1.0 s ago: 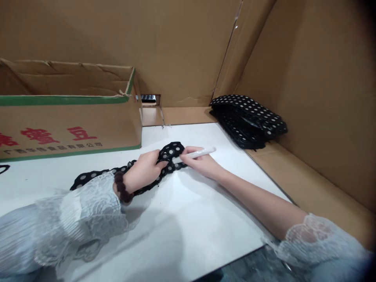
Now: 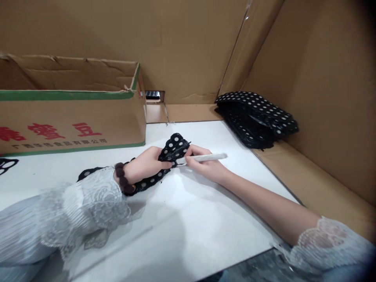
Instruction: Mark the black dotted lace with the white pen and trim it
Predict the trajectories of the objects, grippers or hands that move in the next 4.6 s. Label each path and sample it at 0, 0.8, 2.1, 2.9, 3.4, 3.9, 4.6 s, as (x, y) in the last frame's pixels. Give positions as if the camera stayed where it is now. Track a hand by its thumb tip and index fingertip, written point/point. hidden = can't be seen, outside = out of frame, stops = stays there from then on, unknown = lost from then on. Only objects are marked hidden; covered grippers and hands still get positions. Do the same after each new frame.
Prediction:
black polka-dot lace strip: (148, 183) (147, 185) (149, 180) (151, 163) (151, 173) (147, 173) (136, 173)
white pen: (203, 158) (194, 170) (207, 161) (202, 163) (209, 148) (202, 165) (206, 163)
left hand: (174, 165)/(169, 167) (175, 163)/(171, 166) (178, 165)/(176, 164) (156, 143)/(158, 142) (156, 161)/(151, 157) (150, 154)/(150, 150) (124, 155)/(133, 153)
right hand: (188, 159)/(190, 162) (181, 161)/(183, 166) (191, 160)/(195, 164) (188, 167)/(192, 171) (197, 147)/(198, 154) (187, 162)/(187, 165) (190, 158)/(192, 162)

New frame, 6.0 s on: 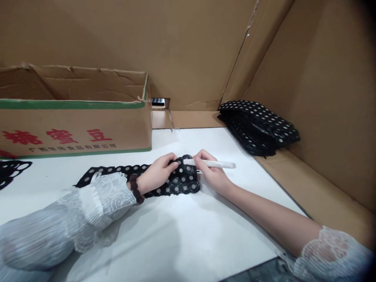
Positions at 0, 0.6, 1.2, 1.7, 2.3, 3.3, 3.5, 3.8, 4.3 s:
white pen: (210, 164) (210, 165) (194, 169) (211, 162) (208, 170) (205, 167) (199, 170) (198, 171) (207, 163)
left hand: (180, 161)/(178, 167) (180, 163)/(179, 168) (178, 165)/(176, 169) (178, 161)/(174, 167) (182, 170)/(183, 170) (181, 170)/(180, 171) (180, 171)/(181, 171) (179, 169)/(181, 168) (177, 163)/(171, 165)
right hand: (196, 157)/(198, 165) (197, 158)/(200, 166) (185, 161)/(190, 165) (194, 160)/(199, 166) (191, 166)/(194, 170) (189, 165)/(192, 170) (185, 165)/(187, 168) (187, 164)/(187, 165) (191, 162)/(196, 168)

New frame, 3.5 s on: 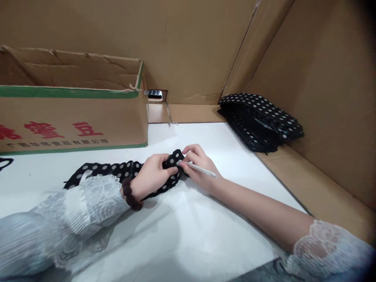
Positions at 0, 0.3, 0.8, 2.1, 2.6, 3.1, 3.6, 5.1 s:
white pen: (198, 168) (198, 169) (207, 161) (189, 176) (205, 155) (205, 162) (190, 171) (203, 161)
left hand: (178, 169)/(179, 169) (177, 167)/(179, 166) (174, 161)/(169, 163) (174, 166)/(171, 168) (174, 164)/(172, 165) (176, 170)/(168, 174) (176, 170)/(173, 172) (180, 170)/(174, 173)
right hand: (184, 163)/(185, 166) (185, 162)/(185, 162) (189, 160)/(195, 166) (178, 166)/(179, 168) (187, 159)/(192, 164) (188, 163)/(193, 168) (178, 164)/(182, 167) (185, 162)/(193, 166)

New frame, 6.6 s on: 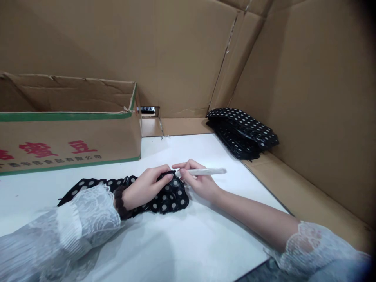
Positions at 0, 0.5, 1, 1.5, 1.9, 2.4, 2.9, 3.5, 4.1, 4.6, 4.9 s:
black polka-dot lace strip: (128, 183) (126, 185) (126, 185) (139, 208) stops
white pen: (201, 172) (193, 184) (207, 169) (206, 168) (203, 171) (189, 185) (203, 167) (200, 168) (192, 185) (198, 173) (200, 169)
left hand: (174, 175)/(172, 182) (173, 174)/(167, 181) (170, 170)/(164, 177) (176, 177)/(174, 178) (175, 175)/(175, 175) (173, 172)/(174, 173) (171, 169)/(170, 169) (174, 178)/(172, 178) (174, 178)/(172, 178) (174, 174)/(172, 175) (173, 172)/(171, 175)
right hand: (182, 171)/(186, 177) (178, 170)/(178, 172) (187, 166)/(192, 174) (186, 167)/(193, 175) (184, 169)/(190, 175) (175, 174)/(177, 174) (184, 167)/(191, 175) (182, 169)/(188, 175) (176, 175)/(177, 177) (180, 169)/(187, 177) (182, 168)/(188, 176)

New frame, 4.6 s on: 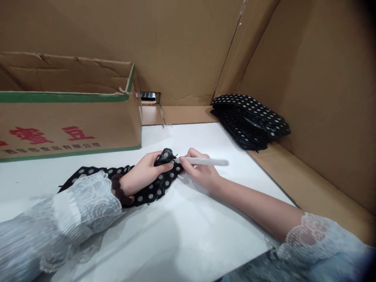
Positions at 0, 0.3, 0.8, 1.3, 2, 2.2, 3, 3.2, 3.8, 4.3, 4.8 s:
black polka-dot lace strip: (140, 197) (138, 197) (137, 197) (138, 198) (138, 199) (137, 199) (142, 200) (143, 199) (145, 199) (147, 202) (124, 177)
white pen: (203, 161) (205, 157) (206, 158) (190, 169) (204, 161) (197, 153) stops
left hand: (175, 163)/(174, 164) (175, 160)/(173, 164) (176, 166)/(172, 171) (174, 167)/(168, 171) (177, 162)/(173, 162) (175, 160)/(173, 164) (176, 168)/(179, 162) (179, 167)/(184, 160) (177, 166)/(184, 160) (178, 172)/(170, 161) (178, 177)/(175, 177)
right hand: (182, 158)/(190, 166) (185, 156)/(191, 165) (185, 157)/(192, 165) (176, 162)/(177, 163) (199, 153)/(193, 149) (199, 147)/(191, 142) (182, 169)/(182, 175) (182, 173)/(180, 177) (185, 174)/(191, 181) (181, 174)/(186, 179) (183, 177)/(191, 178)

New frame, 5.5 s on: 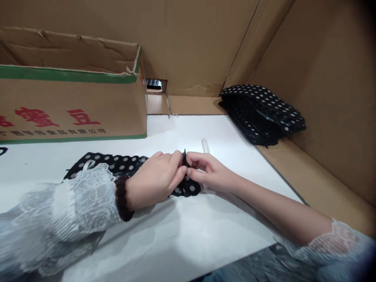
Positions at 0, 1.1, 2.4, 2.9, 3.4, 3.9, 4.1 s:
black polka-dot lace strip: (129, 165) (128, 165) (126, 167) (126, 169) (147, 186) (126, 166) (130, 166)
left hand: (184, 167)/(179, 172) (178, 154)/(179, 153) (184, 169)/(190, 165) (187, 171)/(190, 173) (160, 138)/(163, 138) (179, 165)/(186, 159) (183, 169)/(191, 164)
right hand: (188, 172)/(195, 172) (188, 166)/(186, 175) (186, 169)/(189, 181) (188, 175)/(189, 188) (195, 162)/(196, 176) (182, 168)/(182, 174) (181, 170)/(181, 177)

